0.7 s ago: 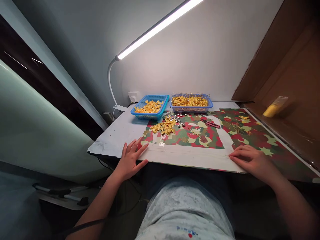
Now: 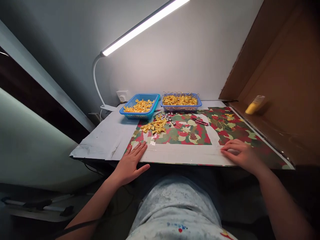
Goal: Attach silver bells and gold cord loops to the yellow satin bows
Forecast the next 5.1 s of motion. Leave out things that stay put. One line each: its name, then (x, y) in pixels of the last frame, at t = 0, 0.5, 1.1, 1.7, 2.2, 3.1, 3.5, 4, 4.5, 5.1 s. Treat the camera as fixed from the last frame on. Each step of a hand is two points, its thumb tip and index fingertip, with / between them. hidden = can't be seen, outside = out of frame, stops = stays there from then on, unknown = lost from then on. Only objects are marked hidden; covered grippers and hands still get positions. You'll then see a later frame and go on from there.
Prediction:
thin gold cord: hidden hidden (183, 87) (179, 72) (174, 107) (175, 128) (173, 128) (175, 132) (175, 129) (183, 129)
left hand: (149, 165)/(148, 145) (148, 164)/(148, 144) (186, 88)/(190, 97) (171, 92)/(168, 100) (139, 130)/(135, 136) (109, 151)/(107, 155) (141, 142)/(141, 142) (149, 139)/(145, 140) (131, 142)/(127, 145) (127, 140)/(126, 142)
right hand: (221, 151)/(222, 153) (227, 147)/(228, 148) (186, 87)/(189, 86) (191, 33)/(193, 35) (215, 71)/(211, 73) (199, 114)/(201, 116) (200, 114)/(202, 115) (201, 113)/(203, 114) (204, 112)/(204, 113) (205, 112)/(203, 113)

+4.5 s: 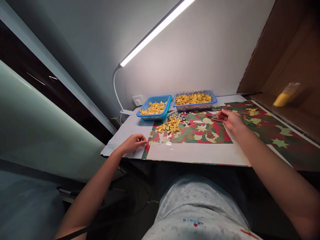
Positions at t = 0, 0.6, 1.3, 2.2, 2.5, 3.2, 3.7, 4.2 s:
thin gold cord: (190, 127) (198, 127) (201, 128) (205, 114) (200, 71) (187, 110) (185, 126) (192, 108)
left hand: (149, 141)/(145, 144) (145, 140)/(145, 142) (155, 156)/(158, 148) (186, 127)/(186, 118) (200, 65)/(205, 74) (156, 118)/(154, 126) (180, 115)/(177, 133) (190, 98)/(195, 106)
right hand: (222, 108)/(221, 109) (223, 108)/(220, 109) (222, 109)/(220, 110) (217, 92)/(221, 92) (198, 53)/(201, 54) (222, 91)/(219, 93) (195, 107)/(195, 109) (193, 97)/(192, 102)

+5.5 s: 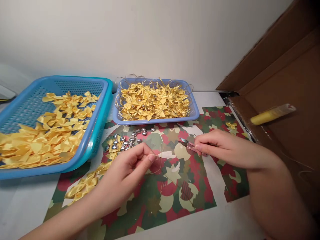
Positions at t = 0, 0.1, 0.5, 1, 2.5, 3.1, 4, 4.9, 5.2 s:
thin gold cord: (161, 152) (163, 151) (163, 152) (159, 169) (165, 159) (166, 174) (158, 193) outside (171, 230)
sewing needle: hidden hidden hidden hidden hidden hidden (175, 129) (185, 117) (158, 125)
pink thread snips: (191, 146) (198, 148) stops
left hand: (155, 155)/(151, 168) (154, 155)/(149, 167) (155, 158)/(150, 169) (160, 160)/(152, 175) (157, 163)/(150, 179) (176, 210)/(163, 227) outside outside outside
right hand: (196, 146)/(212, 156) (200, 144)/(218, 154) (224, 134)/(225, 134) (163, 160)/(160, 166) (186, 157)/(190, 167) (163, 141)/(166, 141) (156, 137)/(158, 128) (164, 104)/(183, 140) (143, 126)/(144, 122)

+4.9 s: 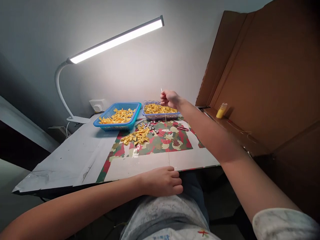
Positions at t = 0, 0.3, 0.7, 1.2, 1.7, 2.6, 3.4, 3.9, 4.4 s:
thin gold cord: (167, 137) (166, 151) (168, 157) (168, 155) (168, 156) (167, 155) (166, 156) (164, 152) (160, 143)
sewing needle: (162, 92) (161, 114) hidden hidden hidden hidden hidden hidden (161, 102)
left hand: (179, 188)/(174, 190) (181, 205)/(175, 208) (171, 210)/(181, 210) (174, 177)/(179, 183) (168, 184)/(172, 183) (171, 187)/(172, 191) (168, 192)/(166, 200) (162, 181)/(162, 188) (158, 176)/(157, 182)
right hand: (159, 92)/(162, 94) (154, 112)/(155, 114) (156, 118)/(157, 119) (158, 117)/(158, 119) (163, 120)/(163, 120) (163, 121)/(163, 120) unknown

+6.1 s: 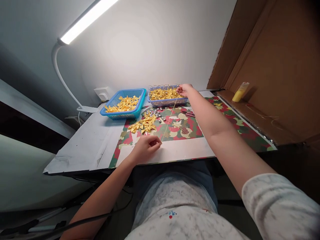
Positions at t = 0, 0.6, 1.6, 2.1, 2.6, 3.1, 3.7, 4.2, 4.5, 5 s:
thin gold cord: (170, 119) (171, 112) (179, 94) (183, 91) (183, 81) (176, 69) (176, 62) (170, 62) (166, 61) (182, 82)
sewing needle: hidden (179, 80) (190, 69) (190, 67) (192, 48) (186, 30) (182, 20) (172, 18) (167, 27) (198, 48)
left hand: (160, 143)/(160, 148) (160, 133)/(160, 137) (152, 124)/(151, 129) (154, 129)/(154, 133) (153, 130)/(153, 133) (149, 126)/(149, 129) (150, 127)/(149, 130) (156, 109)/(158, 102) (168, 73)/(171, 71) (171, 104)/(170, 109)

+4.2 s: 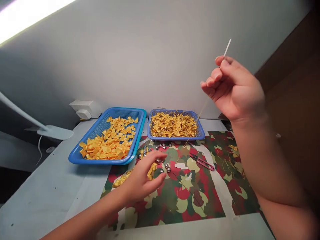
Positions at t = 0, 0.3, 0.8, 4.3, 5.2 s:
thin gold cord: (201, 112) (197, 114) (211, 140) (154, 183) outside
sewing needle: (227, 49) (215, 64) (243, 93) (188, 152) hidden
left hand: (164, 172)/(169, 157) (195, 129)/(196, 119) (190, 169)/(187, 176) unknown
right hand: (218, 60)/(218, 62) (208, 74)/(208, 77) (235, 96)/(239, 98) (188, 152)/(188, 155) (189, 236)/outside

